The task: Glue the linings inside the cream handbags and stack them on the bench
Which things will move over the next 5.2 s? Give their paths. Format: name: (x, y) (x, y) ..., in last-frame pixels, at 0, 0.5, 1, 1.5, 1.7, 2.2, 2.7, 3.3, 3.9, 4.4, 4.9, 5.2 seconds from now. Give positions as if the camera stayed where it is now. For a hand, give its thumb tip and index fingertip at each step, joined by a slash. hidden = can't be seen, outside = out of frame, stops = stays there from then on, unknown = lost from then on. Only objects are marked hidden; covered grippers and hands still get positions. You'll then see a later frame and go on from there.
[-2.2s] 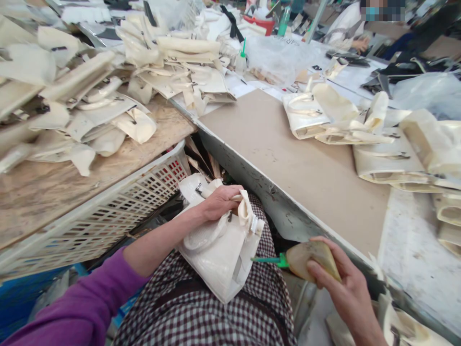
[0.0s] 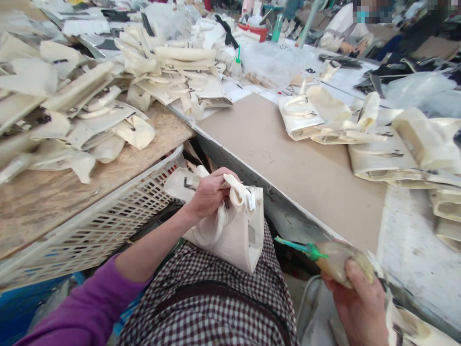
glue squeeze bottle with green nozzle: (340, 262) (323, 262) (294, 241) (282, 229) (282, 233) (281, 240) (285, 238) (282, 245) (281, 252) (274, 265) (280, 256) (287, 259)
cream handbag with lining: (227, 223) (191, 230) (191, 230) (194, 224) (196, 225) (197, 228) (197, 232) stops
left hand: (233, 188)/(237, 189) (203, 230)/(206, 235) (200, 229)/(200, 240) (203, 221)/(201, 234) (203, 223)/(201, 235) (203, 226)/(201, 238) (206, 232)/(204, 243) (205, 236)/(203, 246) (199, 236)/(195, 245) (203, 237)/(199, 244) stops
right hand: (345, 260)/(339, 251) (326, 260)/(324, 252) (292, 240)/(301, 229) (279, 233)/(288, 219) (279, 236)/(285, 222) (279, 238)/(284, 227) (282, 239)/(290, 228) (279, 244)/(287, 233) (279, 246)/(282, 242) (274, 256)/(271, 252) (279, 250)/(283, 247) (284, 252)/(287, 250)

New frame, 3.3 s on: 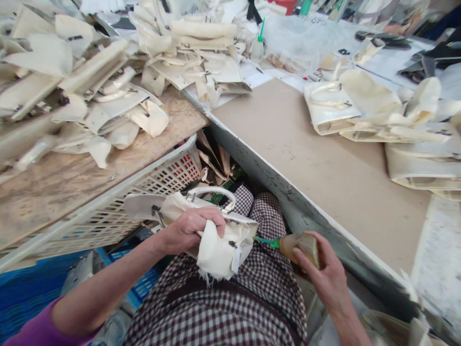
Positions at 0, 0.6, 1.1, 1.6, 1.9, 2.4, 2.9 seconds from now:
glue squeeze bottle with green nozzle: (298, 249) (296, 257) (290, 271) (296, 262) (303, 266) (294, 265) (294, 267)
right hand: (296, 248)/(303, 237) (296, 251)/(297, 246) (291, 263)/(286, 256) (296, 256)/(298, 251) (302, 259)/(303, 255) (295, 260)/(298, 254) (292, 269)/(302, 255)

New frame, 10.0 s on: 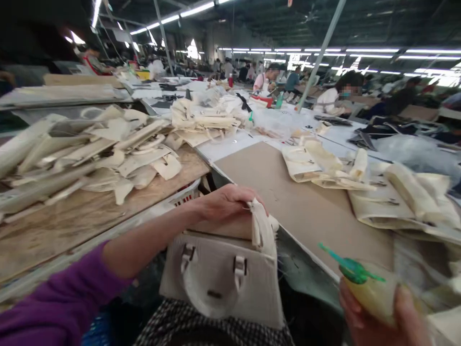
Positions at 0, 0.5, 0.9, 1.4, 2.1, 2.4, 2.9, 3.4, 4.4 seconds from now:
glue squeeze bottle with green nozzle: (376, 291) (351, 329) (335, 315) (332, 318) (334, 317) (337, 334) (333, 326) outside outside
cream handbag with lining: (223, 269) (231, 297) (230, 297) (232, 294) (233, 296) (233, 296) (233, 297) (233, 295) (234, 289)
left hand: (254, 215)/(264, 223) (259, 243)/(262, 247) (261, 246)/(265, 250) (261, 246)/(265, 249) (262, 248)/(264, 249) (262, 249)/(265, 250) (263, 249)/(262, 251) (264, 248)/(264, 250) (263, 243)/(265, 246)
right hand: (397, 288)/(366, 274) (346, 314)/(345, 303) (332, 305)/(338, 299) (330, 314)/(337, 301) (331, 316)/(340, 304) (333, 327)/(339, 311) (329, 319)/(334, 308) (330, 337)/(331, 321) outside

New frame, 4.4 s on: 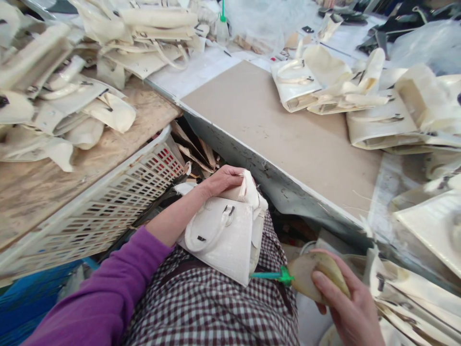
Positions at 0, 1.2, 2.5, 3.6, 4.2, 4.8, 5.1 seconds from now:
glue squeeze bottle with green nozzle: (316, 277) (325, 285) (297, 218) (285, 214) (289, 226) (290, 228) (289, 229)
cream handbag with lining: (223, 229) (225, 229) (203, 188) (202, 193) (207, 194) stops
left hand: (249, 184)/(252, 187) (249, 183)/(252, 187) (205, 182)/(211, 185) (206, 207)/(209, 219) (209, 209)/(215, 215) stops
right hand: (316, 266)/(315, 253) (323, 277)/(324, 262) (297, 213)/(305, 209) (284, 209)/(291, 207) (288, 217)/(291, 218) (288, 222)/(294, 219) (288, 224)/(293, 220)

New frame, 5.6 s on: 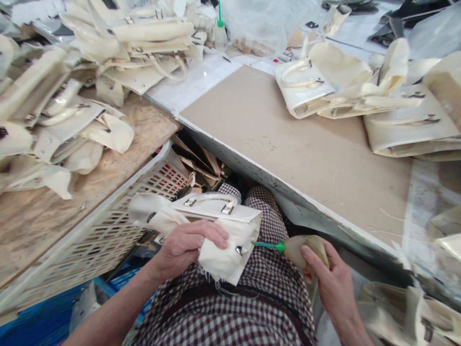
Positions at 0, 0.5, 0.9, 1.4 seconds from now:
glue squeeze bottle with green nozzle: (305, 253) (305, 252) (307, 235) (301, 224)
cream handbag with lining: (211, 231) (211, 229) (208, 223) (205, 216)
left hand: (216, 249)/(220, 260) (216, 248)/(218, 259) (215, 231)/(221, 241) (211, 218)/(215, 226)
right hand: (303, 247)/(306, 242) (302, 247)/(306, 241) (306, 234)/(313, 226) (298, 228)/(308, 215)

